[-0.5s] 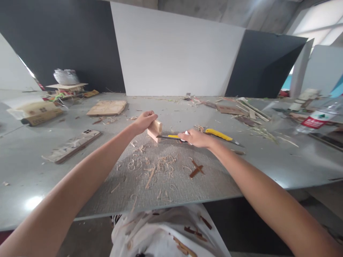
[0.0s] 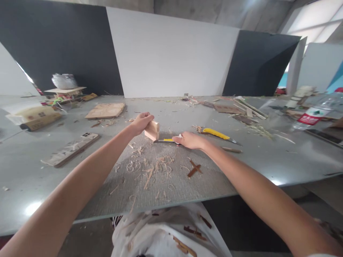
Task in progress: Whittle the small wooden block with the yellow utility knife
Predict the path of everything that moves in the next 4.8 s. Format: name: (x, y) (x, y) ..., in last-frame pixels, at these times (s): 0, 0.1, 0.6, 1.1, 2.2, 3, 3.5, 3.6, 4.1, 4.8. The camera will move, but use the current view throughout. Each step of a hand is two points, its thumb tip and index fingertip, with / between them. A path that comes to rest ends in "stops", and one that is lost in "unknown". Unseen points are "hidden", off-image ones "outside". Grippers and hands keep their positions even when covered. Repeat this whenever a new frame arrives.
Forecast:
right hand: (172, 139)/(181, 147) (172, 139)/(180, 147) (171, 136)/(179, 143) (167, 136)/(176, 144) (170, 133)/(178, 145) (175, 133)/(184, 144) stops

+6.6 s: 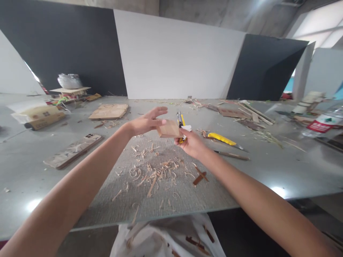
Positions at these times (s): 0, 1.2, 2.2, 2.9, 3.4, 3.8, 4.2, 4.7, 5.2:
small wooden block: (169, 129) (160, 136) (159, 137) (160, 136) (160, 136) (163, 139) (166, 135) stops
yellow utility knife with black grip: (182, 122) (179, 141) (175, 140) (177, 141) (177, 143) (194, 120) (196, 119) (199, 124) (195, 123)
crumpled white tissue: (186, 130) (191, 136) hidden hidden (188, 136) (201, 132) (194, 134) (192, 158) (192, 158)
left hand: (165, 125)/(169, 111) (159, 136)/(167, 123) (157, 136)/(166, 124) (158, 136)/(165, 124) (158, 136)/(166, 124) (159, 141)/(166, 122) (163, 138)/(173, 127) (166, 140)/(169, 135) (167, 140)/(168, 136)
right hand: (179, 129)/(181, 128) (183, 133)/(192, 141) (183, 133)/(185, 142) (184, 131)/(188, 143) (182, 133)/(190, 143) (198, 119)/(192, 125) (192, 126)/(196, 123) (199, 117)/(194, 123) (201, 115)/(194, 133)

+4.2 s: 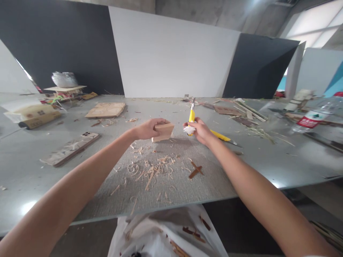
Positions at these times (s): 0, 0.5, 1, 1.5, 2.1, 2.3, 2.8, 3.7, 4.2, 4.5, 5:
small wooden block: (163, 132) (163, 132) (162, 131) (160, 127) (161, 126) (161, 125) (170, 126) (162, 127) (159, 122) (160, 130) (160, 133)
yellow utility knife with black grip: (192, 116) (194, 121) (191, 119) (175, 128) (174, 128) (173, 127) (189, 116) (178, 124) (178, 123) (173, 126) (172, 127)
crumpled white tissue: (189, 129) (181, 148) stops
left hand: (160, 135)/(170, 124) (164, 137)/(166, 132) (164, 137)/(165, 133) (161, 132)/(159, 132) (162, 130)/(157, 136) (162, 128)/(158, 134) (170, 130)/(166, 133) (163, 129)/(158, 131) (161, 125)/(159, 124) (165, 128)/(163, 127) (164, 128)/(159, 133)
right hand: (188, 123)/(192, 121) (194, 114)/(191, 120) (197, 112)/(189, 129) (177, 129)/(181, 138) (172, 130)/(176, 135) (171, 130)/(175, 133) (189, 118)/(190, 126) (181, 124)/(184, 132) (179, 123)/(181, 133) (174, 128)/(178, 136) (173, 130)/(178, 137)

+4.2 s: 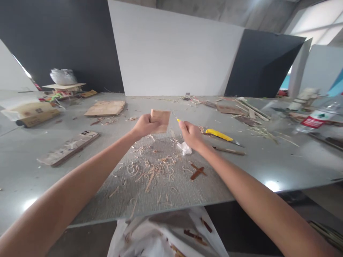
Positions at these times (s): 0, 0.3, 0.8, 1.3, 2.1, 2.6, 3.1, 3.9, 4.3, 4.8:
small wooden block: (160, 121) (160, 130) (161, 132) (160, 133) (160, 139) stops
yellow utility knife with black grip: (179, 122) (174, 126) (173, 127) (173, 126) (183, 140) (180, 141) (179, 142) (179, 141) (178, 142) (185, 144)
left hand: (162, 125)/(160, 124) (166, 128)/(163, 127) (165, 128)/(160, 132) (164, 127)/(157, 131) (159, 138)/(162, 136) stops
right hand: (181, 122)/(183, 132) (175, 128)/(179, 136) (174, 129)/(179, 137) (177, 124)/(180, 132) (185, 132)/(193, 143) (183, 133)/(188, 144) (181, 134)/(188, 145) (182, 133)/(187, 142) (182, 135)/(186, 143) (182, 145)/(185, 143)

